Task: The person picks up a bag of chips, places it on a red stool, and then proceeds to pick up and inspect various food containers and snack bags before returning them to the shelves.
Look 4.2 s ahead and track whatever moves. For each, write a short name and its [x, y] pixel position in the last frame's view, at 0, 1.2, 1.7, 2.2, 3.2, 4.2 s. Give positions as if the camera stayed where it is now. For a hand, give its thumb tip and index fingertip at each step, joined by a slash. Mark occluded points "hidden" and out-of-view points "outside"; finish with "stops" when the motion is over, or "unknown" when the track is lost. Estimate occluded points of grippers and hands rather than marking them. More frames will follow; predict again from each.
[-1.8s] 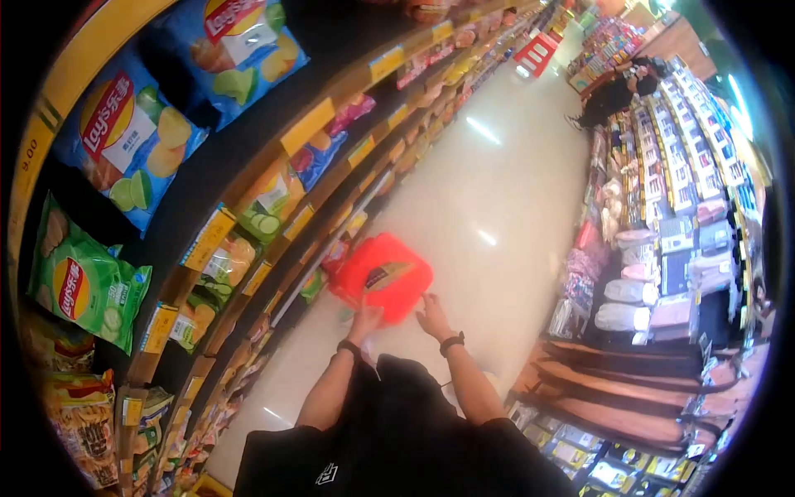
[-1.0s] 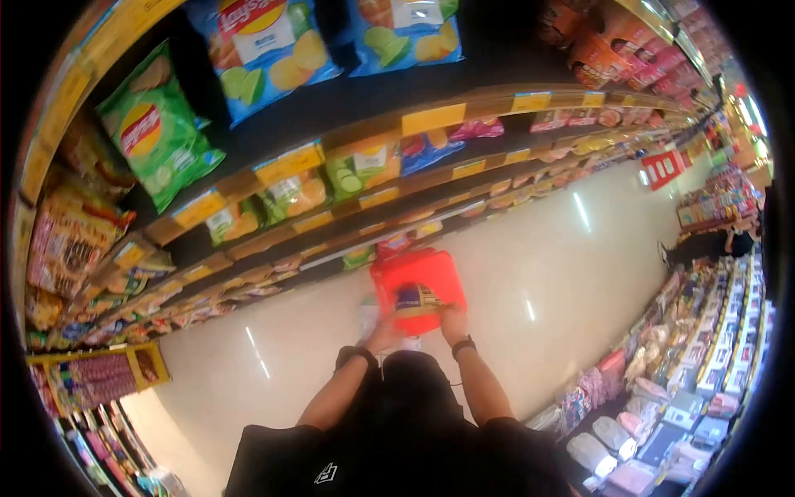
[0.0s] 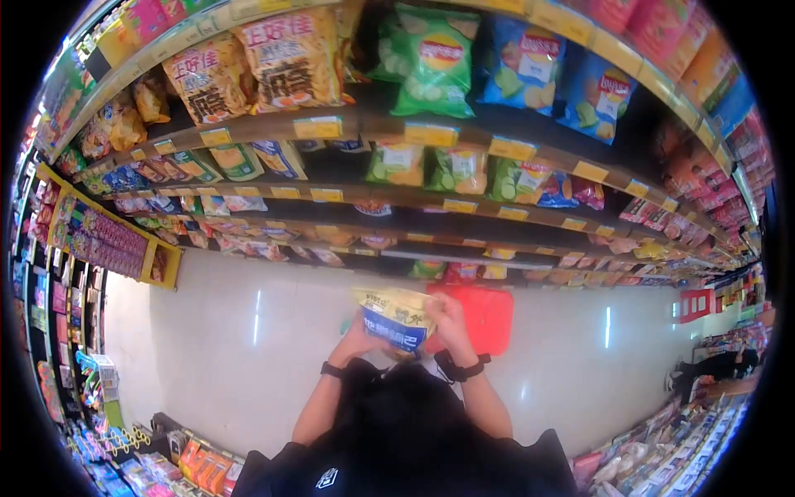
blue and yellow snack bag: [395, 319] [339, 188] [334, 171] [330, 156] stops
left hand: [391, 346]/[386, 309] [329, 241]/[310, 209] [331, 185]/[313, 156] [323, 205]/[311, 177] [362, 314]/[369, 300] [410, 341]/[415, 327]
right hand: [425, 304]/[421, 302] [331, 189]/[343, 185] [339, 153]/[345, 143] [338, 179]/[345, 168] [371, 326]/[371, 322] [422, 355]/[420, 351]

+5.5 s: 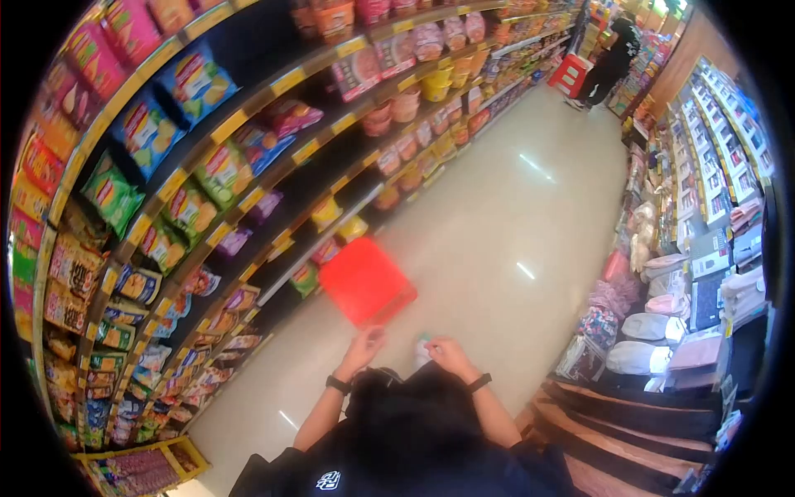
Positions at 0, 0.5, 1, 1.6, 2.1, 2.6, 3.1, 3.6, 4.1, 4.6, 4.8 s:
pink and black meal box with shredded pork picture: [355, 71] [355, 71] [355, 71] [355, 71] [355, 71] [361, 73] [366, 75] [371, 77] [355, 88] [358, 192] [364, 234]
left hand: [385, 339]/[382, 328] [461, 306]/[459, 295] [462, 223]/[459, 217] [408, 168]/[401, 164] [357, 92]/[343, 91] [364, 81]/[347, 82] [362, 80]/[346, 82] [356, 83]/[341, 84] [347, 97]/[328, 105] [372, 206]/[353, 229] [377, 239]/[367, 258]
right hand: [430, 349]/[427, 346] [481, 315]/[477, 311] [490, 230]/[487, 231] [444, 164]/[438, 165] [396, 84]/[387, 74] [376, 80]/[371, 67] [374, 75]/[374, 61] [378, 76]/[374, 64] [377, 87]/[364, 77] [369, 169]/[348, 176] [369, 216]/[360, 220]

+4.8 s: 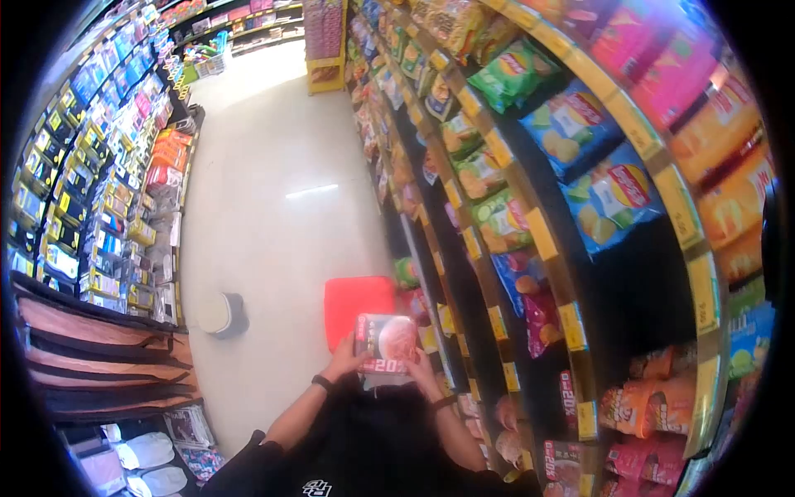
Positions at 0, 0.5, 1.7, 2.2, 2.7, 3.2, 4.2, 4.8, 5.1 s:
pink and black meal box with shredded pork picture: [386, 343] [366, 334] [370, 322] stops
pink and black meal box with braised meat picture: [563, 466] [563, 466] [563, 466] hidden hidden hidden [547, 480] [517, 402] [467, 359]
left hand: [370, 352]/[360, 332] [355, 338]/[350, 333] [390, 365]/[390, 358] [453, 389]/[455, 385] [524, 428]/[525, 426] [540, 446]/[543, 436] [545, 457]/[552, 442] [490, 388]/[495, 372] [434, 361]/[437, 341]
right hand: [403, 358]/[407, 347] [384, 352]/[386, 336] [419, 391]/[425, 384] [466, 413]/[477, 405] [524, 459]/[534, 454] [550, 466]/[558, 482] [533, 492]/outside [505, 432]/[534, 433] [461, 392]/[489, 383]

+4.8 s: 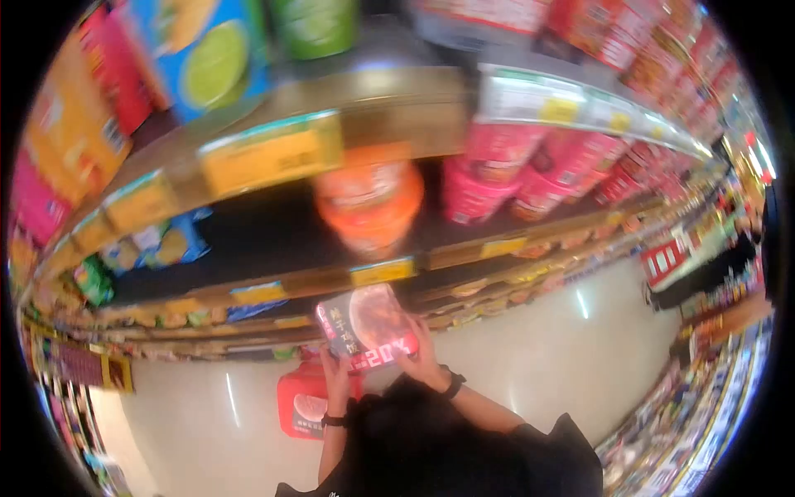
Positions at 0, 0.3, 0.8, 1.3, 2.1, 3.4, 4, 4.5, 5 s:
pink and black meal box with braised meat picture: [366, 327] [320, 366] [312, 417] stops
pink and black meal box with shredded pork picture: hidden hidden hidden hidden hidden hidden hidden [377, 297] [301, 373]
left hand: [345, 354]/[334, 341] [312, 401]/[296, 393] [314, 438]/[308, 436] [313, 439]/[308, 440] [357, 413]/[363, 414] [384, 276]/[380, 268] [363, 289]/[362, 284] [354, 310]/[336, 295] [301, 403]/[287, 394]
right hand: [393, 350]/[405, 315] [346, 382]/[343, 351] [327, 413]/[317, 404] [323, 417]/[312, 405] [359, 378]/[354, 369] [423, 260]/[421, 253] [417, 268]/[416, 261] [404, 280]/[403, 273] [318, 359]/[306, 336]

